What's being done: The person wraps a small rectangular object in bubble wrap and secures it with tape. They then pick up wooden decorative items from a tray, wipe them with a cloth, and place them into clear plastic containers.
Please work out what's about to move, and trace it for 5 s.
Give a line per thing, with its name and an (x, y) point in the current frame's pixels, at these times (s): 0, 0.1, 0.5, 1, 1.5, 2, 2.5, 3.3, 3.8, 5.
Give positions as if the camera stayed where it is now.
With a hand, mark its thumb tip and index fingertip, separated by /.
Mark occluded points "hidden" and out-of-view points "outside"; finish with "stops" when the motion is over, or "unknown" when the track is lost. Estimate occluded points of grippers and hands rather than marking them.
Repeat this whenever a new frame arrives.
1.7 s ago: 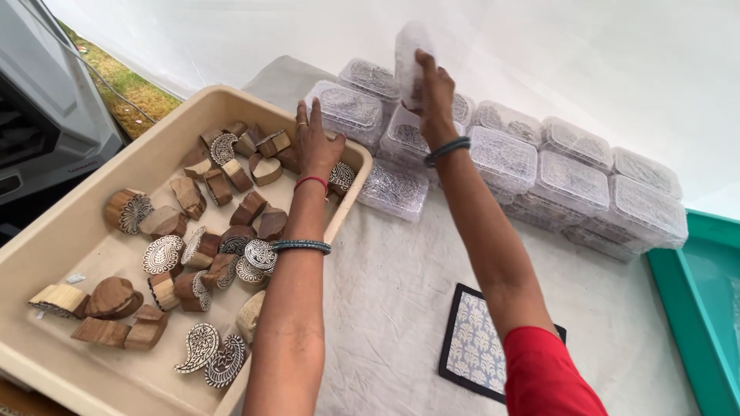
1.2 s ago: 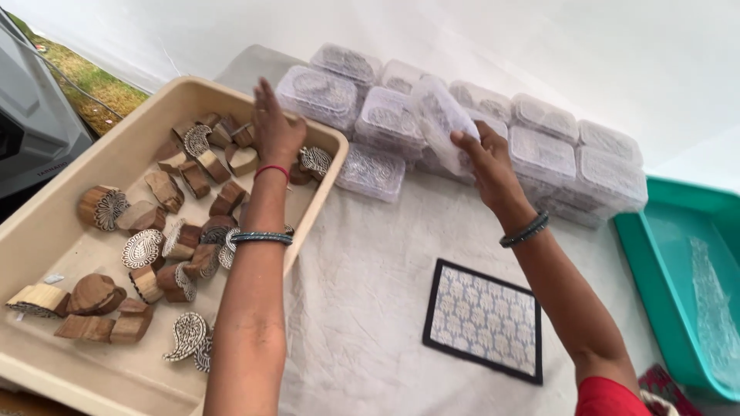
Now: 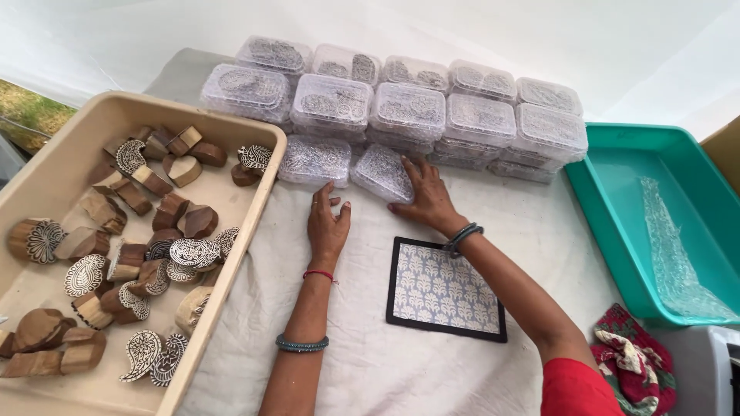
bubble-wrapped clear plastic box: (385, 173) (384, 175) (434, 132) (591, 74) (577, 94) (580, 93) (579, 88) (578, 98) stops
bubble-wrapped clear plastic box: (314, 161) (314, 161) (314, 161) (314, 161) (314, 161) (314, 161) (314, 161) (319, 155) (410, 178) (510, 85)
left hand: (347, 205)/(333, 181) (346, 206)/(334, 181) (349, 207)/(337, 179) (345, 205)/(335, 177) (345, 203)/(334, 174) (343, 202)/(332, 174) (346, 198)/(338, 175) (304, 180)/(295, 168) (289, 193)/(293, 185) (491, 81)/(481, 89)
right hand: (390, 214)/(403, 158) (390, 211)/(405, 159) (441, 179)/(457, 123) (570, 95)/(618, 79) (555, 106)/(610, 103) (547, 104)/(595, 95) (540, 110)/(589, 93) (329, 174)/(358, 147) (443, 181)/(442, 171) (555, 131)/(583, 99)

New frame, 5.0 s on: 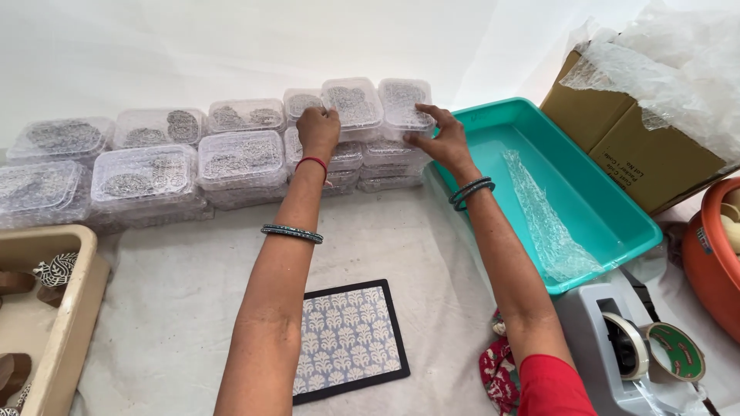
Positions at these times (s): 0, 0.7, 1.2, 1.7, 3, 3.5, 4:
bubble-wrapped clear plastic box: (406, 106) (404, 110) (404, 109) (385, 130) stops
bubble-wrapped clear plastic box: (351, 107) (352, 111) (354, 109) (351, 124) stops
red patterned cloth: (499, 372) (499, 372) (499, 372) (499, 372) (499, 372) (471, 363) (373, 348)
left hand: (334, 108)/(329, 117) (365, 117)/(322, 102) (368, 139)/(348, 107) (305, 241)/(299, 219) (304, 352)/(301, 316) (316, 332)/(310, 302) outside/(263, 377)
right hand: (401, 143)/(418, 105) (405, 142)/(419, 106) (401, 134)/(409, 113) (383, 290)/(380, 264) (445, 351)/(450, 312) (484, 325)/(478, 306) (392, 329)/(384, 325)

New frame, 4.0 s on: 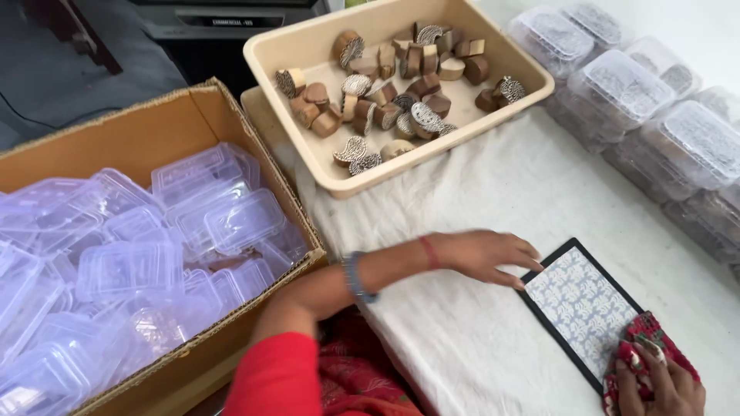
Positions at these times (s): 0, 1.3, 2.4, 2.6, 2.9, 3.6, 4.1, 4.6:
red patterned cloth: (647, 364) (700, 389) outside outside (704, 328) (728, 349) (662, 355) (718, 326)
heart-shaped carved wooden block: hidden (444, 91) (630, 321) (649, 317) (642, 310) (664, 318) (667, 308) (641, 309)
left hand: (520, 290)/(538, 271) (457, 119)/(458, 61) (632, 348)/(690, 278) (636, 344)/(681, 264) (648, 344)/(688, 267) (662, 355)/(674, 304) (660, 339)/(670, 292) (651, 349)/(684, 297)
right hand: (624, 375)/(623, 364) (700, 381)/(717, 380) (657, 326)/(671, 319) (707, 324)/(721, 316) (660, 327)/(690, 302) (695, 343)/(709, 336) (653, 353)/(658, 340) (661, 338)/(692, 321)

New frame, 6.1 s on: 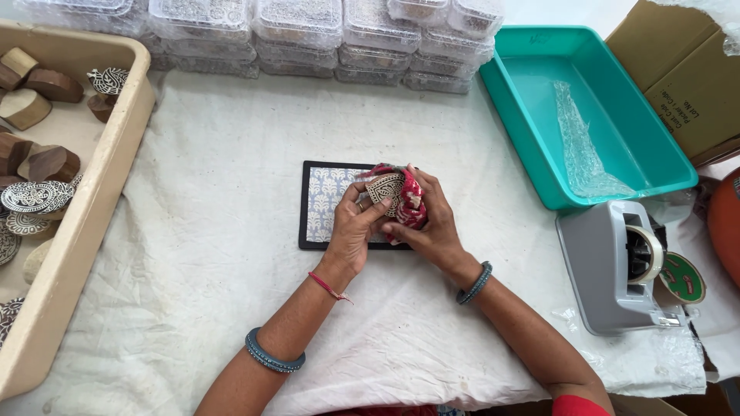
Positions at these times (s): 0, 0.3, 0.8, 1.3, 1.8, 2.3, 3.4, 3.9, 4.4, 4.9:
red patterned cloth: (409, 200) (419, 203) (418, 214) (397, 214) (427, 198) (430, 202) (400, 195) (412, 209) (410, 206) (407, 201)
heart-shaped carved wooden block: (385, 191) (389, 197) (393, 196) (373, 191) (395, 215) (401, 192) (385, 203) (390, 197) (376, 194) (385, 181)
left hand: (389, 201)/(381, 186) (379, 187)/(380, 181) (381, 191)/(382, 185) (376, 188)/(373, 171) (403, 210)/(392, 184) (389, 194)/(385, 169) (404, 223)/(389, 172) (403, 223)/(390, 173) (403, 205)/(375, 171) (388, 197)/(382, 177)
right hand: (386, 223)/(407, 169) (398, 209)/(408, 173) (390, 219)/(415, 198) (384, 228)/(395, 191) (415, 198)/(417, 185) (412, 200)/(418, 176) (397, 221)/(393, 196) (408, 207)/(405, 180) (401, 210)/(404, 183) (396, 216)/(409, 174)

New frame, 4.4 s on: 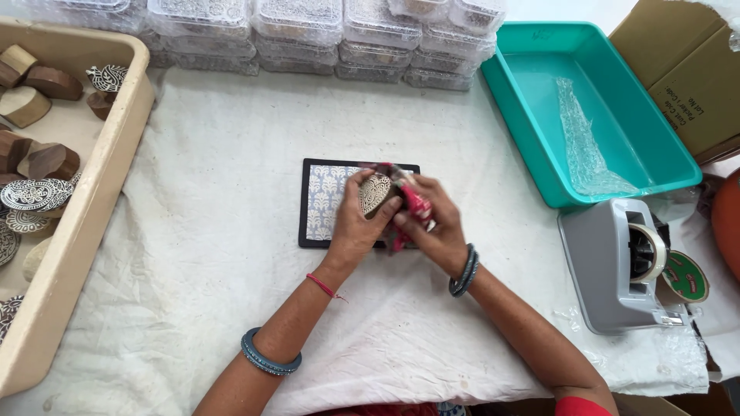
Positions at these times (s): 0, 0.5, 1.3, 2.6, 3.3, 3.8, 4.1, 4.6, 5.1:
red patterned cloth: (410, 206) (407, 201) (415, 208) (402, 195) (408, 209) (393, 283) stops
heart-shaped carved wooden block: (376, 193) (386, 180) (389, 198) (374, 190) (389, 199) (385, 192) (406, 197) (484, 183) (485, 205)
left hand: (403, 205)/(376, 170) (388, 197)/(382, 176) (382, 198)/(378, 189) (373, 190)/(371, 174) (407, 209)/(376, 173) (378, 209)/(376, 152) (396, 221)/(401, 169) (401, 217)/(403, 195) (381, 201)/(387, 176)
right hand: (401, 210)/(404, 182) (397, 215)/(409, 173) (385, 226)/(405, 181) (401, 225)/(403, 201) (390, 231)/(400, 183) (392, 253)/(397, 232) (411, 200)/(414, 179) (489, 174)/(487, 176) (400, 276)/(389, 239)

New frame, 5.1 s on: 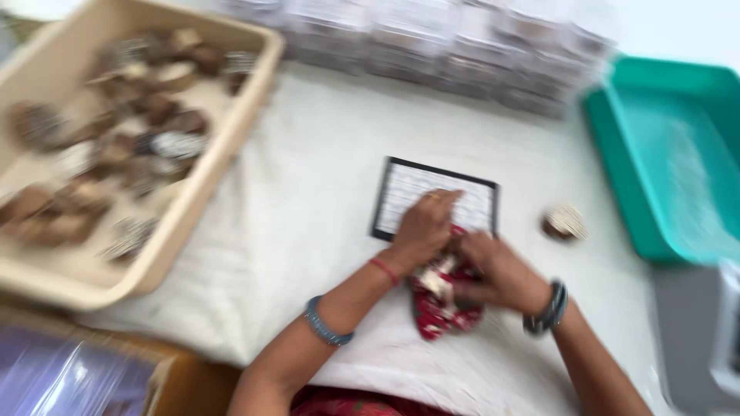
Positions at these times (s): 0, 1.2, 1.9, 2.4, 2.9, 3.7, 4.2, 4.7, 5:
red patterned cloth: (446, 291) (444, 278) (446, 274) (448, 276) (446, 271) (423, 276) (432, 281) stops
paisley-shaped carved wooden block: hidden hidden hidden (132, 179) (80, 122) (267, 134) (198, 137) (133, 139) (120, 107)
left hand: (449, 214)/(460, 192) (192, 185)/(201, 140) (150, 166)/(165, 139) (128, 181)/(122, 178) (22, 97)/(78, 101) (237, 101)/(276, 126) unknown
right hand: (453, 290)/(449, 252) (444, 285)/(444, 255) (447, 284)/(450, 256) (446, 284)/(451, 257) (443, 282)/(449, 253) (418, 292)/(416, 253) (419, 298)/(422, 263) (419, 300)/(421, 261) (433, 294)/(430, 259)

